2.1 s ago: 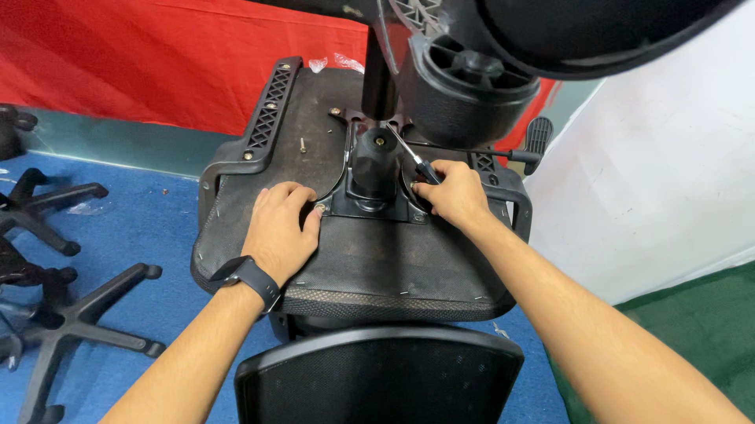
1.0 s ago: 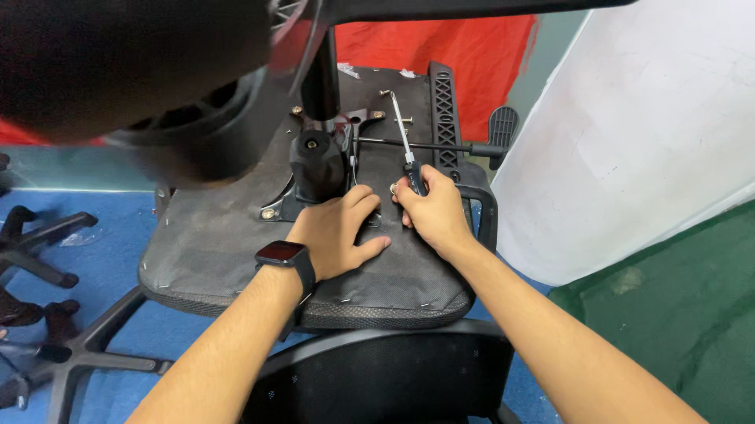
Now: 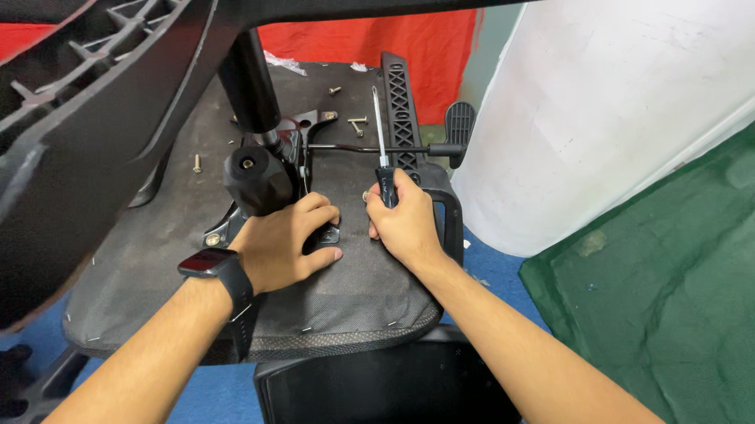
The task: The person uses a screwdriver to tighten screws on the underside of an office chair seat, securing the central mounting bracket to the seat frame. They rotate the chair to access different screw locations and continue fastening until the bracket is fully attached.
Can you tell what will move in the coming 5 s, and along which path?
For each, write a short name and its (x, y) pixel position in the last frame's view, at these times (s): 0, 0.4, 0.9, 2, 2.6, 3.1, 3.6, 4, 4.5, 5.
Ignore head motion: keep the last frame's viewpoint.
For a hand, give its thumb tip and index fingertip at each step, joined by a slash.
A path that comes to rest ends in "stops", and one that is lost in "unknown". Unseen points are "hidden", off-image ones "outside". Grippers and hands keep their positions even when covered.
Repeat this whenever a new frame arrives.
black-handled screwdriver: (383, 160) (384, 160) (374, 160) (315, 203) (323, 195) (328, 197) (331, 197) (334, 196) (337, 194) (348, 179)
black office chair with wheeled base: (269, 183) (271, 179) (270, 183) (259, 192) stops
small metal screw: (366, 196) (364, 197) (356, 198) hidden hidden (319, 235) (321, 238) (324, 239) (327, 232) (336, 217)
left hand: (338, 256)/(333, 218) (333, 257)/(333, 216) (245, 254)/(242, 248) (210, 243)/(210, 229) (213, 242)/(209, 228) (210, 238)/(212, 220) (229, 256)/(224, 250) (307, 272)/(313, 240) (306, 279)/(319, 230) (321, 271)/(322, 240)
right hand: (367, 194)/(375, 198) (366, 195)/(372, 200) (359, 197)/(363, 200) (318, 232)/(334, 228) (321, 226)/(338, 228) (320, 228)/(332, 237) (325, 239)/(325, 234) (328, 239)/(328, 234) (327, 228)/(335, 234) (339, 211)/(344, 219)

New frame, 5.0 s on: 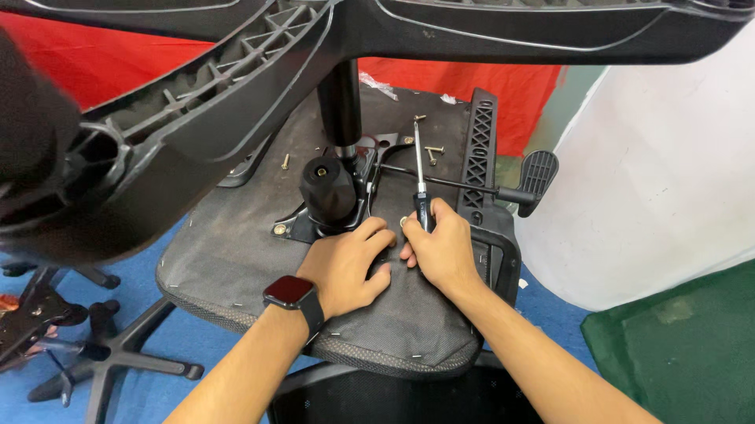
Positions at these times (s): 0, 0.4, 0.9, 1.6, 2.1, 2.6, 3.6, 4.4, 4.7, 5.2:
black-handled screwdriver: (421, 187) (425, 188) (423, 186) (423, 189) (422, 189) (420, 190) (392, 204) (405, 193) (405, 194) (393, 223)
small metal screw: (405, 221) (408, 221) (405, 220) (404, 221) (405, 222) (403, 223) (386, 242) (394, 228) (391, 234) (381, 240)
left hand: (387, 269)/(390, 240) (342, 354)/(390, 238) (335, 377)/(394, 252) (346, 365)/(393, 248) (345, 368)/(391, 249) (342, 379)/(392, 249) (373, 308)/(364, 243) (346, 271)/(342, 262) (265, 229)/(262, 222) (279, 253)/(269, 224)
right hand: (408, 216)/(412, 224) (410, 218)/(414, 224) (409, 217)/(411, 222) (408, 217)/(412, 224) (407, 219)/(411, 225) (407, 221)/(410, 227) (390, 240)/(392, 243) (394, 225)/(399, 230) (394, 225)/(403, 234) (396, 251)/(406, 249)

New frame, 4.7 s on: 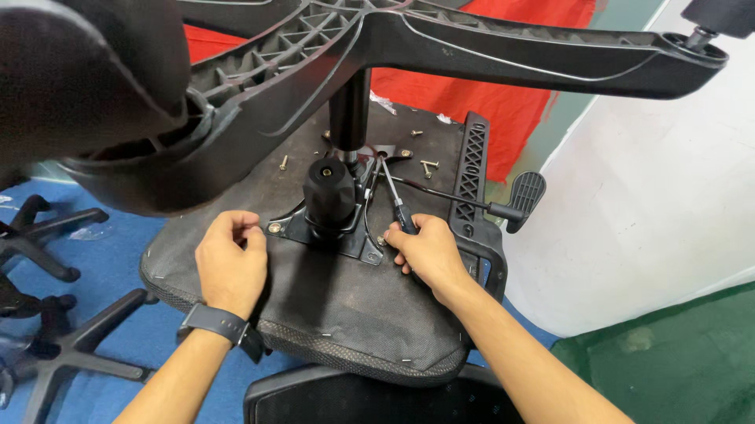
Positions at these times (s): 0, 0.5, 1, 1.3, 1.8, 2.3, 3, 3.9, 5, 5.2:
black-handled screwdriver: (398, 203) (386, 229) (376, 211) (333, 215) (324, 213) (326, 208) (325, 197) (298, 198) (298, 166) (270, 154)
black office chair with wheeled base: (337, 194) (329, 201) (335, 211) (345, 199) (361, 200) (357, 195) (356, 195) (354, 196) stops
left hand: (256, 226)/(253, 218) (268, 250)/(260, 220) (281, 257)/(271, 237) (300, 262)/(281, 233) (321, 266)/(310, 243) (324, 264)/(310, 241) (322, 265)/(308, 241) (323, 267)/(310, 243) (326, 272)/(306, 249) (337, 278)/(312, 253)
right hand: (385, 231)/(392, 241) (387, 257)/(396, 256) (382, 245)/(398, 213) (349, 246)/(353, 197) (334, 218)/(337, 187) (334, 212)/(333, 183) (315, 188)/(336, 157) (291, 191)/(263, 154) (321, 153)/(308, 118) (293, 139)/(289, 101)

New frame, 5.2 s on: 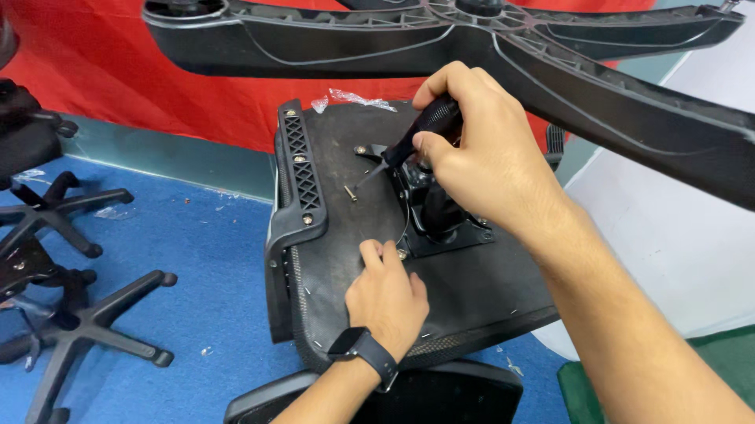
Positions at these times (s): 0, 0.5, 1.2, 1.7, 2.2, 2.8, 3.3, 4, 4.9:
black-handled screwdriver: (399, 151) (358, 169) (353, 179) (342, 183) (346, 172) (373, 157) (393, 167) (414, 172) (397, 163)
black office chair with wheeled base: (427, 198) (413, 192) (406, 195) (407, 196) (401, 199) (391, 190) (399, 187) (422, 182) (414, 184)
left hand: (414, 276)/(390, 249) (433, 279)/(409, 250) (312, 247)/(290, 234) (307, 262)/(283, 253) (307, 264)/(282, 263) (329, 274)/(298, 274) (377, 286)/(340, 289) (459, 300)/(438, 290) (326, 232)/(314, 225)
right hand: (423, 139)/(428, 104) (371, 166)/(377, 131) (364, 178)/(368, 148) (351, 181)/(357, 148) (359, 168)/(364, 136) (378, 164)/(390, 133) (416, 166)/(424, 152) (420, 168)/(441, 139) (403, 166)/(414, 130)

